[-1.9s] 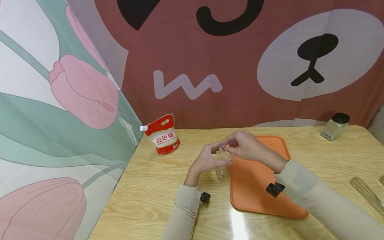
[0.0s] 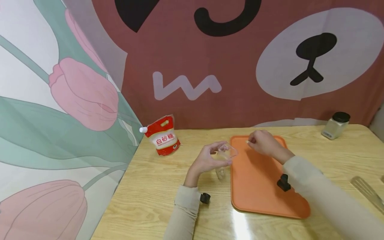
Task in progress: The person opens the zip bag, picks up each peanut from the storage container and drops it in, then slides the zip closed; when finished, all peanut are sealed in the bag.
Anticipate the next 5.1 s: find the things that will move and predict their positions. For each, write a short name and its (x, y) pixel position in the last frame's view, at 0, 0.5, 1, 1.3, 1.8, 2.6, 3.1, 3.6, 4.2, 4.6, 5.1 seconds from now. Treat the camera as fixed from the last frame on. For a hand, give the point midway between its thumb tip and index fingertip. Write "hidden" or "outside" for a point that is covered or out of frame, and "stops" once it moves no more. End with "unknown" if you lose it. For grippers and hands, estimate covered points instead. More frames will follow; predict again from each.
peanut: (248, 142) (231, 144) (228, 146) (226, 147) hidden hidden hidden hidden hidden hidden hidden
peanut: hidden hidden hidden hidden hidden (256, 143) (255, 142) (255, 141) (233, 139) (227, 146) hidden
right hand: (249, 144) (233, 146) (230, 149) (229, 151) (228, 149) (257, 140) (257, 144) (257, 143) (235, 142) (228, 149) (225, 150)

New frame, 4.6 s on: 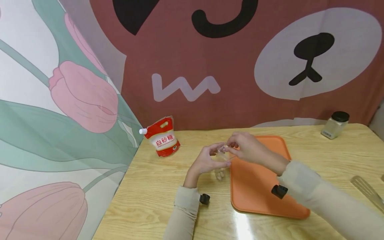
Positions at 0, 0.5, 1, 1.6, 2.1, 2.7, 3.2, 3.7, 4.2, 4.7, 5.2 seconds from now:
clear zip bag: (222, 165) (221, 165) (221, 164) (222, 163) (222, 163) (222, 163) (222, 163) (221, 164) (221, 164) (223, 163) (225, 150)
peanut: (250, 143) (250, 143) (250, 143) (250, 143) (249, 142) (240, 137) (230, 143) (224, 148) hidden hidden hidden
left hand: (231, 153) (230, 153) (230, 153) (230, 154) (229, 153) (230, 153) (230, 153) (230, 153) (230, 153) (229, 150) (222, 139)
right hand: (227, 150) (224, 151) (229, 143) (251, 139) (251, 143) (243, 138) (233, 145) (227, 150) (225, 151) (233, 159) (237, 145)

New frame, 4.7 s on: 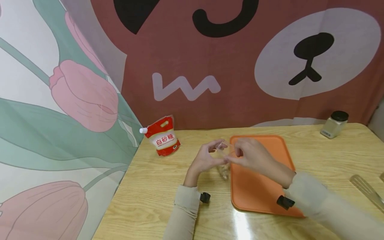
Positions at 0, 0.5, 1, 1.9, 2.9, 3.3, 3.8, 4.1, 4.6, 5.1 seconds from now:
clear zip bag: (224, 162) (225, 149) (233, 151) (229, 155) (233, 155) (233, 155) (235, 154) stops
left hand: (229, 149) (222, 138) (220, 140) (227, 143) stops
right hand: (234, 158) (237, 144) (248, 140) (237, 143) (232, 144) (236, 144) (240, 143) (241, 144) (245, 145) (249, 144)

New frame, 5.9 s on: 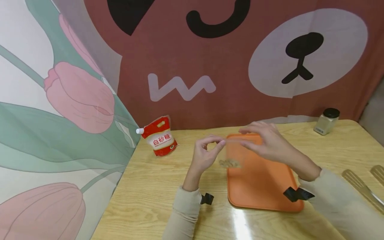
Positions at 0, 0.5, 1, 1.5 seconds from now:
clear zip bag: (232, 154) (237, 155) (240, 154) (220, 159)
left hand: (227, 142) (229, 143) (229, 142) (209, 153)
right hand: (241, 141) (233, 145) (257, 145) (237, 154)

